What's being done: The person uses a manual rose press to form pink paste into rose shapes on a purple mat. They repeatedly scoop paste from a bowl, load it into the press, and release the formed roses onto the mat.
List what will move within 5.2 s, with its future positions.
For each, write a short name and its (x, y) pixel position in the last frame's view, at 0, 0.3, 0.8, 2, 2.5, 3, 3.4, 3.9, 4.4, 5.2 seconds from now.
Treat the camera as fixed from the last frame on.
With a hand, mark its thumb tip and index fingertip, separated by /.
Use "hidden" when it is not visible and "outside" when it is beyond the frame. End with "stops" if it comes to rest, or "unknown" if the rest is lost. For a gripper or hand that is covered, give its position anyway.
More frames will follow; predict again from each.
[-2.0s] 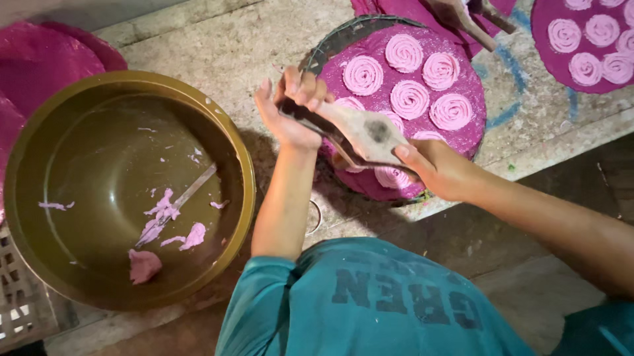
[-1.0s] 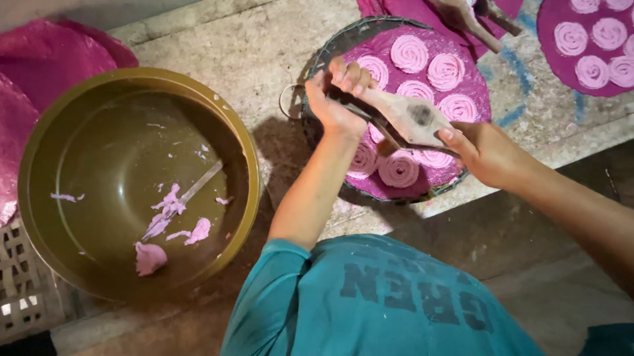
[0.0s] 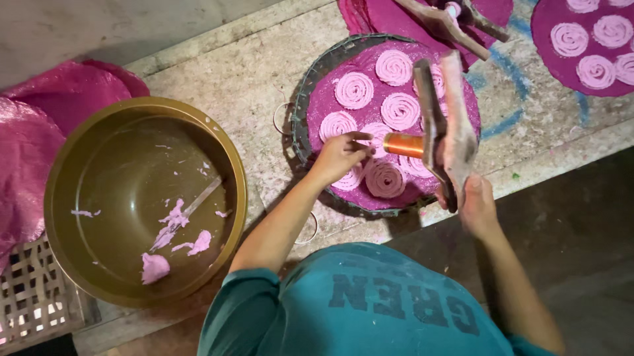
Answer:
wooden press with copper nozzle: (446, 143) (488, 155) (509, 166) (262, 89) (229, 147) stops
round purple mat: (391, 121) (391, 121) (391, 121) (391, 121) (391, 121) (386, 148) (391, 141) (393, 139) (449, 119) (596, 99)
left hand: (367, 152)/(371, 139) (363, 147)/(361, 132) (352, 139)/(352, 128) (89, 313)/(79, 297) (281, 264)/(289, 252) (313, 162)/(300, 142) (318, 140)/(310, 139) (333, 126)/(319, 127) (411, 85)/(404, 82) (550, 104)/(553, 89)
right hand: (480, 178)/(444, 178) (514, 191)/(468, 182) (536, 201)/(488, 186) (274, 120)/(288, 110) (260, 178)/(254, 162) (475, 120)/(481, 114) (493, 107)/(497, 90) (496, 93)/(495, 90) (621, 73)/(614, 69) (546, 63)/(574, 26)

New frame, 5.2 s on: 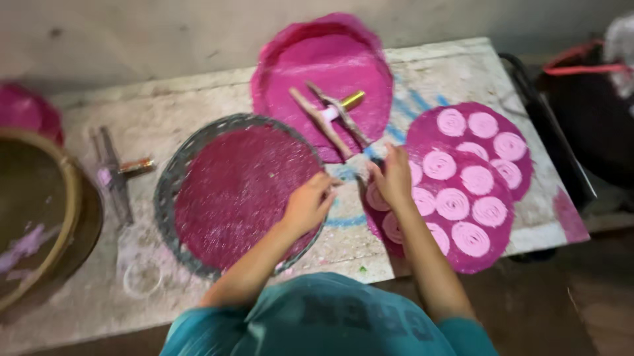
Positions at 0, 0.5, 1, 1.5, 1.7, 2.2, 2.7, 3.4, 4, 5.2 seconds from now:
wooden press with gold nozzle: (330, 116) (329, 86) (79, 206) (64, 198) (72, 200) (73, 191) (68, 197) outside outside outside
thin flat spatula: (30, 242) (30, 242) (30, 242) (30, 242) (30, 242) (30, 242) (30, 242) (30, 242) (30, 242) outside
left hand: (334, 194)/(339, 183) (110, 250)/(114, 237) outside outside outside outside outside outside outside outside
right hand: (369, 163)/(388, 141) (312, 127)/(324, 121) (47, 211)/(88, 233) outside/(28, 227) outside/(36, 228) (4, 208)/(48, 225) outside/(20, 232) outside outside outside/(2, 223)

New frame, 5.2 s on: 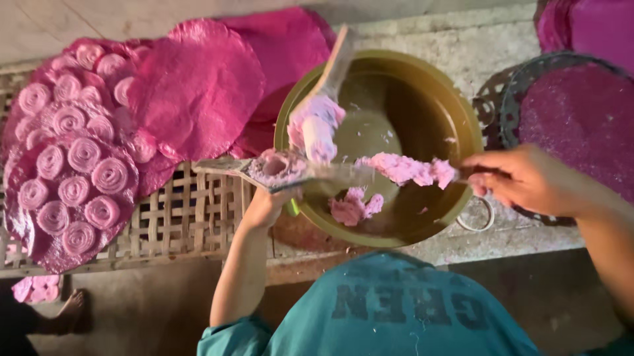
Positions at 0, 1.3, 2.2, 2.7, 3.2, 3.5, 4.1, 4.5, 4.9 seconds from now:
wooden press with gold nozzle: (287, 163) (338, 136) (323, 127) (312, 113) (311, 113) (261, 101) (345, 233) (277, 241) (195, 238)
thin flat spatula: (426, 173) (366, 116) (362, 136) (343, 171) (344, 164) (348, 191) (344, 198) (341, 203) (339, 208)
left hand: (295, 188)/(293, 161) (347, 170)/(339, 130) (331, 137)/(324, 85) (316, 125)/(313, 89) (306, 123)/(296, 89) (280, 125)/(273, 108) (356, 248)/(357, 209) (289, 235)/(283, 202) (226, 234)/(205, 214)
right hand: (468, 177)/(449, 166) (399, 150)/(394, 129) (402, 166)/(394, 147) (372, 195)/(367, 196) (374, 189)/(369, 184) (376, 190)/(364, 171) (377, 273)/(368, 230) (348, 237)/(327, 162) (406, 117)/(415, 107)

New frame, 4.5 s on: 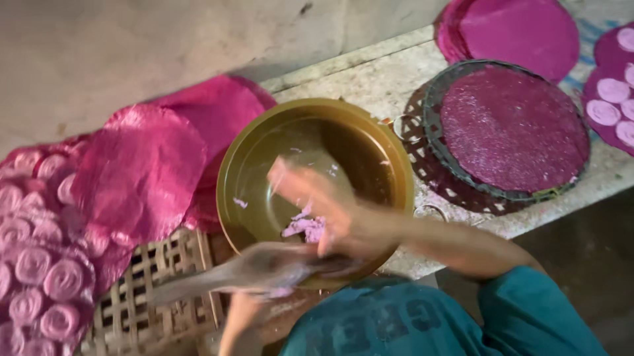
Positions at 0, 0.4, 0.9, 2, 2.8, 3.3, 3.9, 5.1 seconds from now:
wooden press with copper nozzle: hidden (364, 125) (360, 127) (521, 269) (405, 215) (288, 217) (298, 216) (354, 212)
wooden press with gold nozzle: (267, 272) (187, 288) (195, 295) hidden (236, 275) stops
thin flat spatula: (323, 221) (322, 227) (322, 227) (322, 227) (342, 211) (354, 202) (366, 210) (370, 238)
left hand: (276, 263)/(265, 232) (217, 277)/(193, 262) (232, 278)/(209, 256) (514, 270)/(518, 258) (384, 252)/(392, 236) (312, 217)/(302, 210) (318, 211)/(307, 199) (365, 214)/(359, 200)
right hand: (321, 248)/(289, 184) (364, 129)/(370, 119) (358, 148)/(358, 135) (581, 264)/(571, 223) (474, 120)/(471, 126) (382, 205)/(373, 198) (396, 214)/(376, 211) (403, 223)/(389, 213)

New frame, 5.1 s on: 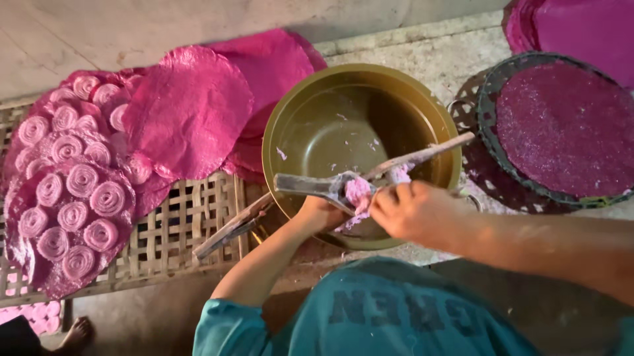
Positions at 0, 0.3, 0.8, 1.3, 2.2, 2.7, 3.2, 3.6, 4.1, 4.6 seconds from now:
wooden press with copper nozzle: (352, 188) (311, 155) (308, 126) (308, 124) (335, 162) (307, 139) (267, 123) (373, 174) (579, 173) outside
thin flat spatula: (362, 213) (332, 127) (342, 156) (343, 157) (341, 162) (340, 164) (333, 178) (343, 175) (356, 172) (356, 172)
left hand: (363, 191)/(359, 177) (320, 153)/(313, 140) (317, 133)/(303, 108) (315, 137)/(301, 101) (338, 172)/(336, 142) (319, 141)/(310, 117) (261, 121)/(267, 115) (365, 213)/(370, 192) (557, 194)/(557, 168) (619, 157)/(629, 123)
right hand: (398, 203)/(385, 191) (403, 180)/(372, 143) (374, 193)/(367, 166) (378, 189)/(372, 167) (387, 181)/(379, 167) (372, 187)/(363, 170) (368, 202)/(356, 185) (454, 162)/(413, 113) outside outside

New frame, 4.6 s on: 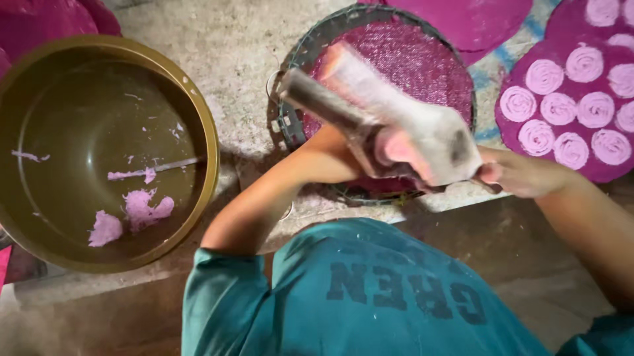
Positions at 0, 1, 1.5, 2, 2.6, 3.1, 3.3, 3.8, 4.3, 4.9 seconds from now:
wooden press with copper nozzle: (416, 146) (382, 142) (374, 135) (391, 125) (404, 129) (357, 150) (405, 148) (448, 138) (475, 121) (505, 159)
left hand: (385, 176)/(401, 133) (271, 76)/(299, 80) (262, 68)/(288, 73) (272, 62)/(303, 62) (289, 64)/(315, 63) (245, 85)/(273, 86) (303, 78)/(323, 84) (381, 127)/(396, 121) (375, 132)/(381, 122) (366, 134)/(368, 126)
right hand: (484, 169)/(433, 146) (431, 166)/(423, 180) (424, 163)/(418, 178) (439, 150)/(438, 178) (451, 151)/(448, 179) (404, 169)/(407, 201) (452, 166)/(451, 196) (495, 159)/(471, 174) (513, 153)/(471, 153) (539, 201)/(477, 172)

